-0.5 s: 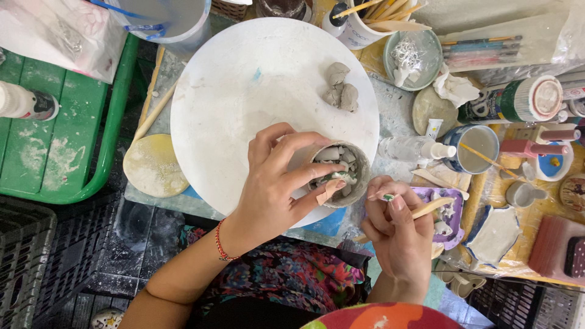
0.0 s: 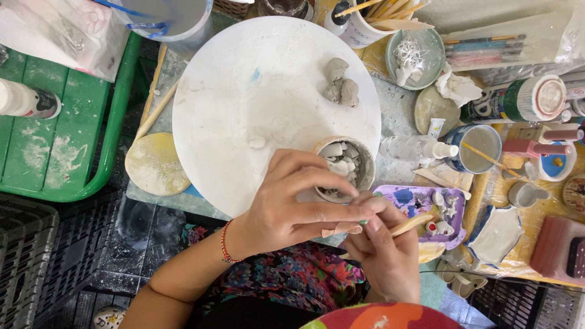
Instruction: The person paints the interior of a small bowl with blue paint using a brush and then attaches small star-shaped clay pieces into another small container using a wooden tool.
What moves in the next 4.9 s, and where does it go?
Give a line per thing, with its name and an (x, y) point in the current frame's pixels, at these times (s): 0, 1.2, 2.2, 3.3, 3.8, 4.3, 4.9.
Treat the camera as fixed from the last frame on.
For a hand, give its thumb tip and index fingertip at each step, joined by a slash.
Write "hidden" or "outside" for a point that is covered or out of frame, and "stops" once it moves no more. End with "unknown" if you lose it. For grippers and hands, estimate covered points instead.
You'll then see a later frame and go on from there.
wooden sculpting tool: (399, 229) (395, 240) (398, 245) (399, 244) (399, 250) stops
tiny clay piece: (368, 219) hidden hidden hidden (359, 234) stops
left hand: (354, 234)/(368, 210) (339, 232)/(359, 221) (340, 241)/(357, 225) (342, 242)/(364, 227) (345, 239)/(362, 223) (348, 245)/(362, 223) (348, 243)/(361, 224)
right hand: (373, 217)/(362, 219) (363, 232)/(362, 225) (362, 235)/(360, 227) (366, 232)/(367, 226) (361, 237)/(362, 228) (363, 233)/(363, 225) (362, 235)/(365, 231)

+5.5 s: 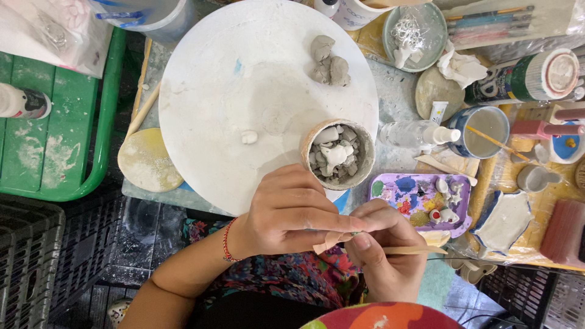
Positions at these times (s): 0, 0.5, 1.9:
wooden sculpting tool: (399, 250) (397, 251) outside
tiny clay piece: (355, 233) (355, 234) (400, 325)
left hand: (343, 241)/(355, 221) (338, 238)/(350, 223) outside
right hand: (360, 234)/(360, 226) (359, 235)/(358, 227) (405, 288)/(410, 273)

